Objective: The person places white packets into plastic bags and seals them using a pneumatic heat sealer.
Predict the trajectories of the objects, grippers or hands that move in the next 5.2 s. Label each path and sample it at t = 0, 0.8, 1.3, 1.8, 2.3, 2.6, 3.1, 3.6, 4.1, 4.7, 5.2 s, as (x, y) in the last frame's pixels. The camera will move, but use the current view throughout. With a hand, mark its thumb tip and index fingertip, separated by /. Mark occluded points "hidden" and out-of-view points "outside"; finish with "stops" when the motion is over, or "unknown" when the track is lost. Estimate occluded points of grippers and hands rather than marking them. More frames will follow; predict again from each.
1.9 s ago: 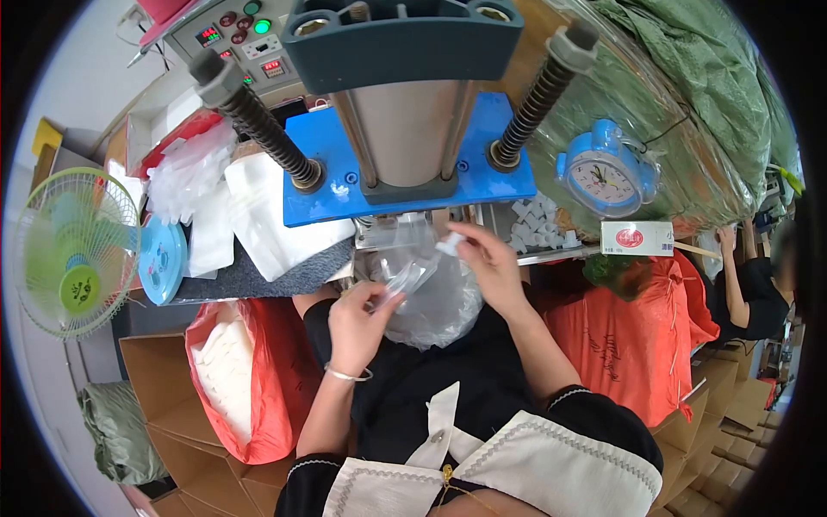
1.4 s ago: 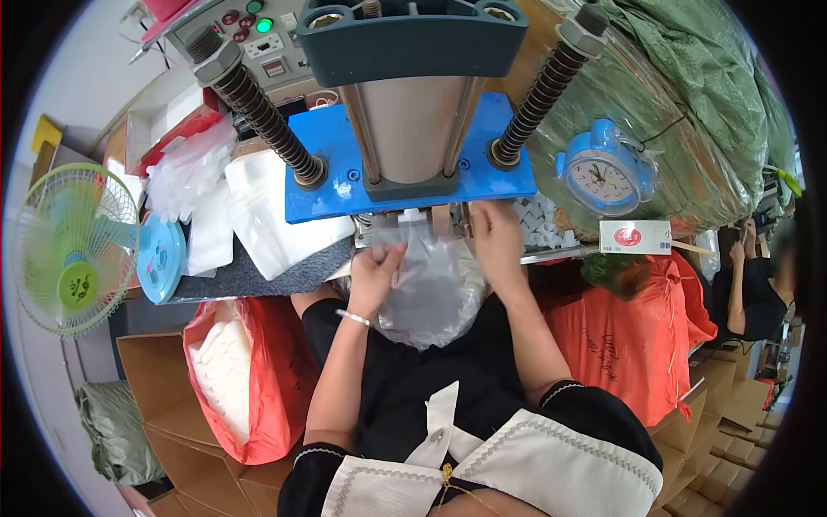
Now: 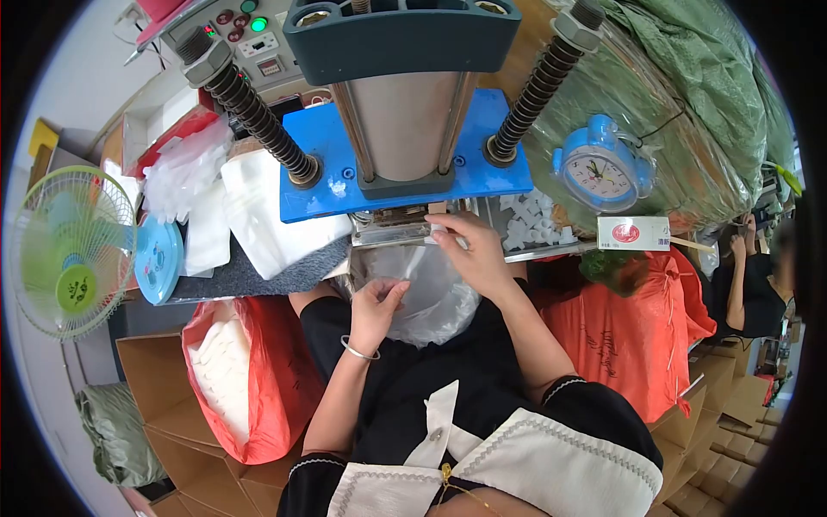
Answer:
clear plastic pouch: hidden hidden hidden (314, 264) (416, 273) (421, 276) (412, 256) (412, 264) hidden hidden hidden
clear plastic pouch: hidden hidden hidden hidden hidden hidden hidden (313, 264) (416, 273) (414, 262) (413, 270)
white plastic spout: (435, 233) (432, 234) (425, 233) (418, 231) (412, 230) hidden hidden hidden hidden hidden hidden
white plastic spout: hidden hidden hidden hidden (449, 228) (423, 237) hidden hidden hidden hidden hidden
left hand: (406, 284)/(402, 286) (407, 280)/(409, 279) (395, 240)/(398, 240) (360, 275)/(337, 247) (400, 287)/(393, 290) (412, 277)/(413, 279) (376, 245)/(356, 241) (324, 270)/(321, 271) (410, 285)/(411, 286) (392, 250)/(395, 259) (356, 275)/(340, 253)
right hand: (438, 234)/(429, 218) (434, 236)/(428, 219) (474, 211)/(477, 200) (488, 189)/(487, 179) (458, 224)/(451, 211) (425, 233)/(424, 223) (492, 208)/(490, 194) (494, 194)/(495, 192) (422, 241)/(417, 237) (470, 218)/(478, 201) (490, 205)/(496, 194)

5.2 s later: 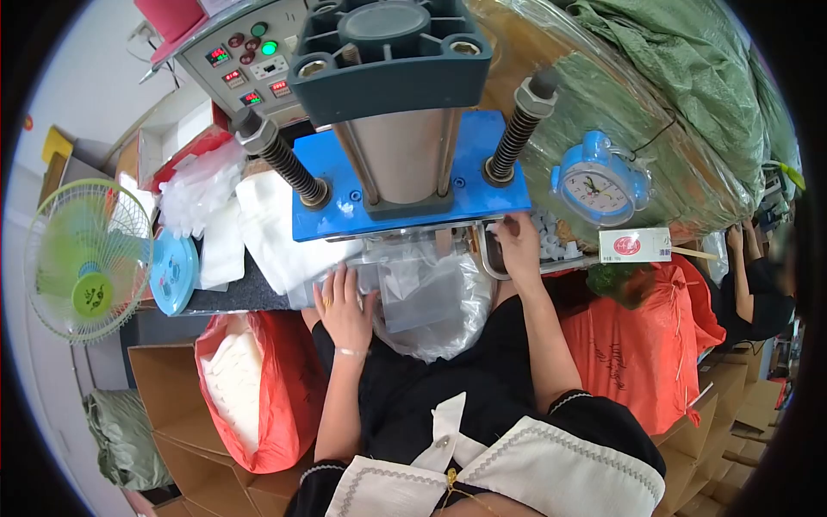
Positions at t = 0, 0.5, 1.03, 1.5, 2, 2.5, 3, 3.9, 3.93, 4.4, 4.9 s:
clear plastic pouch: (331, 282) (422, 290) (425, 275) (412, 271) hidden hidden hidden hidden hidden hidden hidden
clear plastic pouch: hidden hidden hidden (327, 291) (426, 290) (428, 292) (428, 290) (420, 284) (420, 284) hidden hidden
white plastic spout: hidden hidden hidden (472, 252) (434, 251) (433, 256) (436, 253) hidden hidden hidden hidden
white plastic spout: hidden hidden hidden hidden hidden hidden hidden hidden hidden (464, 252) (432, 253)
left hand: (366, 292)/(351, 270) (411, 299)/(405, 301) (399, 260)/(388, 261) (344, 303)/(335, 305) (418, 300)/(421, 301) (415, 295)/(420, 299) (414, 297)/(417, 297) (349, 249)/(316, 237) (353, 259)/(320, 242) (394, 308)/(385, 309) (417, 292)/(418, 301)
right hand: (495, 223)/(500, 212) (424, 263)/(419, 249) (494, 224)/(493, 209) (475, 257)/(475, 241) (438, 257)/(433, 237) (440, 256)/(431, 243) (442, 251)/(433, 240) (495, 241)/(491, 226) (496, 240)/(491, 225) (472, 258)/(463, 242) (442, 252)/(434, 240)

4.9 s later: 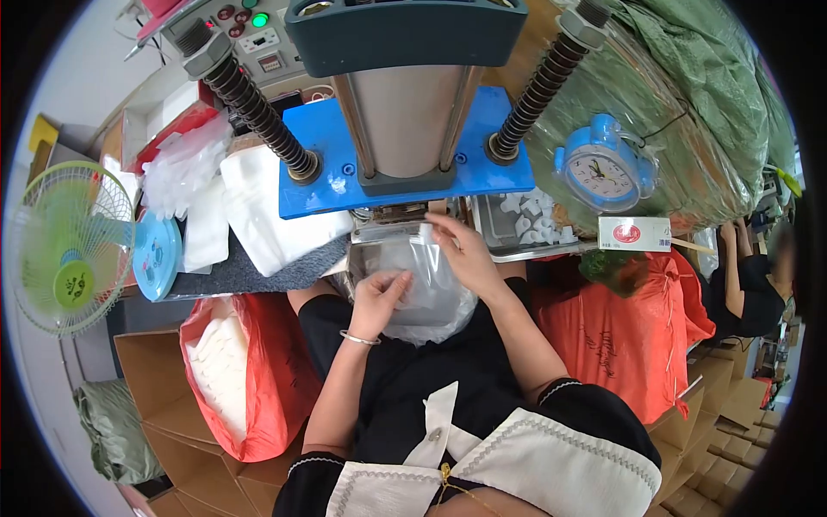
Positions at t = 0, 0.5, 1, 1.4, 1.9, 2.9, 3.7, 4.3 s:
clear plastic pouch: (424, 274) (409, 261) hidden hidden hidden hidden hidden hidden
clear plastic pouch: hidden hidden (382, 268) (416, 268) (425, 272) hidden hidden hidden
clear plastic pouch: hidden hidden hidden hidden hidden (383, 269) (420, 270) (421, 265)
white plastic spout: hidden hidden (445, 238) (439, 232) (423, 231) hidden hidden hidden
white plastic spout: hidden hidden hidden hidden hidden (436, 236) (422, 243) (417, 226)
left hand: (409, 274)/(410, 283) (351, 238)/(311, 221) (367, 291)/(364, 282) (403, 283)/(406, 289) (407, 274)/(412, 283) (373, 284)/(366, 284) (413, 274)/(416, 273) (404, 263)/(410, 266)
right hand: (436, 232)/(427, 220) (491, 204)/(489, 190) (453, 238)/(445, 219) (446, 228)/(439, 209) (432, 234)/(429, 224) (444, 235)/(435, 220) (424, 235)/(421, 228) (439, 230)/(438, 218)

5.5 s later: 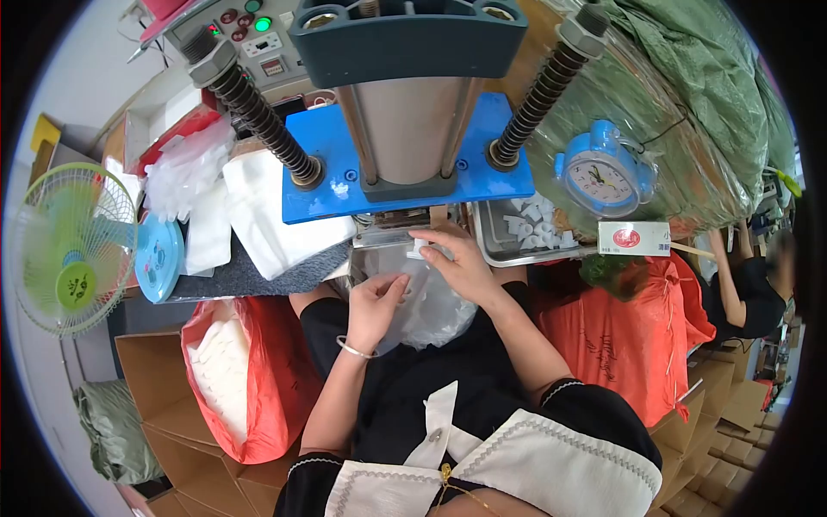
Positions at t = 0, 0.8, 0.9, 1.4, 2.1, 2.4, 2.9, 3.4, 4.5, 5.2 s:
clear plastic pouch: (416, 279) (420, 262) (422, 257) hidden hidden hidden hidden hidden hidden hidden
clear plastic pouch: hidden hidden hidden (379, 269) (421, 276) (420, 263) (415, 263) hidden hidden hidden
clear plastic pouch: hidden hidden hidden hidden hidden hidden (313, 273) (418, 271) (414, 272) hidden
white plastic spout: hidden hidden hidden (456, 236) (421, 243) hidden hidden hidden hidden hidden
left hand: (405, 279)/(407, 281) (398, 236)/(403, 245) (395, 242)/(388, 248) (353, 286)/(347, 289) (410, 279)/(412, 283) (397, 243)/(402, 254) (347, 283)/(339, 269) (406, 283)/(401, 287) (355, 265)/(331, 241) (401, 290)/(395, 290)
right hand: (423, 251)/(412, 233) (509, 223)/(506, 212) (509, 227)/(505, 220) (458, 245)/(459, 227) (425, 241)/(424, 228) (494, 207)/(493, 192) (487, 212)/(492, 201) (438, 237)/(431, 220) (488, 199)/(485, 184) (455, 240)/(450, 229)

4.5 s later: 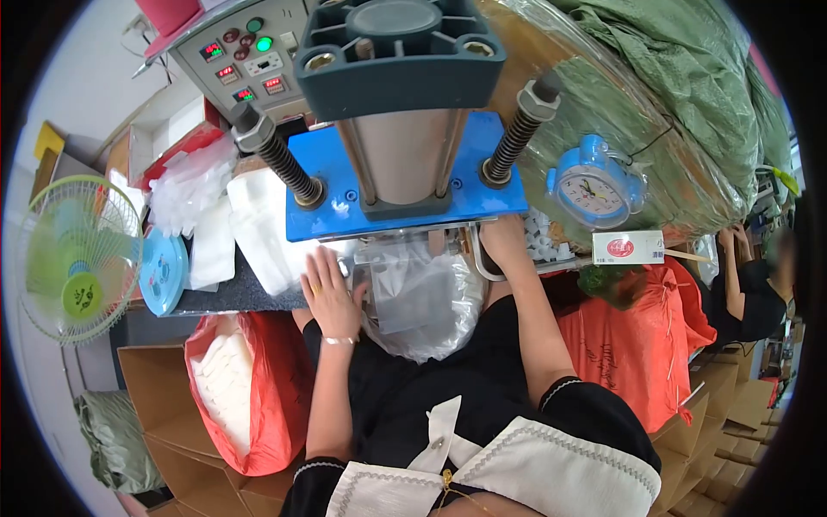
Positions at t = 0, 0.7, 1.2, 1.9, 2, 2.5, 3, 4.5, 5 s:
left hand: (357, 281)/(333, 257) (401, 304)/(396, 305) (412, 294)/(414, 295) (358, 254)/(334, 244) (345, 269)/(320, 247) (399, 312)/(392, 309) (409, 299)/(410, 301) (403, 294)/(401, 294) (409, 290)/(413, 293)
right hand: (485, 215)/(482, 200) (452, 255)/(447, 245) (433, 259)/(432, 246) (489, 224)/(489, 212) (487, 223)/(492, 215) (434, 253)/(434, 238) (428, 255)/(432, 242) (429, 256)/(417, 243) (428, 256)/(421, 246)

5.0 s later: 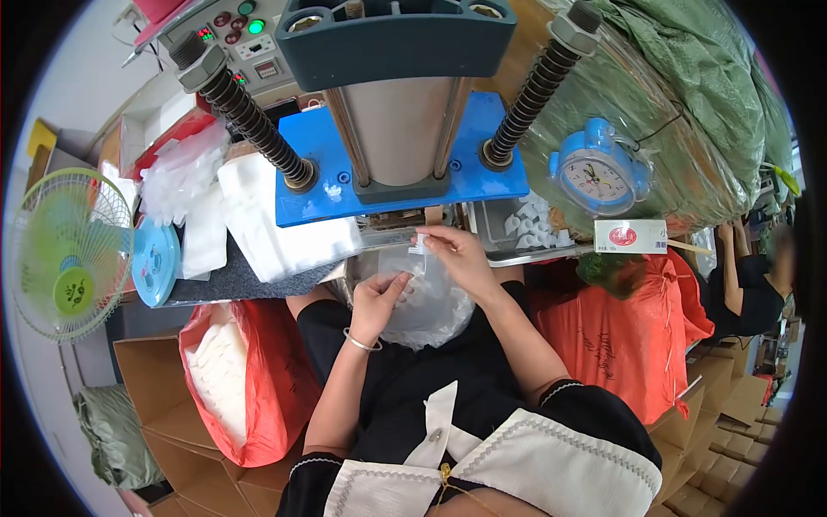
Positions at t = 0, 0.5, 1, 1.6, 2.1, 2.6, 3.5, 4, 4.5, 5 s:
clear plastic pouch: (419, 277) (416, 276) (414, 262) (394, 256) hidden hidden hidden hidden hidden hidden
clear plastic pouch: hidden hidden hidden hidden (295, 267) (363, 289) (413, 280) (428, 280) (416, 282) (413, 261)
small stack of plastic pouches: hidden hidden (203, 237) (241, 230) (258, 240) hidden hidden hidden hidden hidden
white plastic spout: hidden hidden hidden hidden hidden (455, 239) (413, 260) (429, 237) (419, 253) hidden
left hand: (405, 276)/(409, 279) (399, 276)/(404, 282) (390, 235)/(395, 244) (270, 245)/(230, 244) (351, 272)/(324, 248) (370, 286)/(366, 285) (406, 278)/(407, 284) (425, 293)/(430, 299) (412, 284)/(408, 288) (393, 239)/(394, 255)
right hand: (425, 241)/(417, 231) (421, 247)/(414, 234) (471, 221)/(465, 213) (479, 218)/(474, 211) (490, 217)/(491, 205) (469, 239)/(458, 232) (417, 255)/(409, 255) (435, 235)/(435, 224) (421, 252)/(416, 244) (517, 224)/(523, 221)

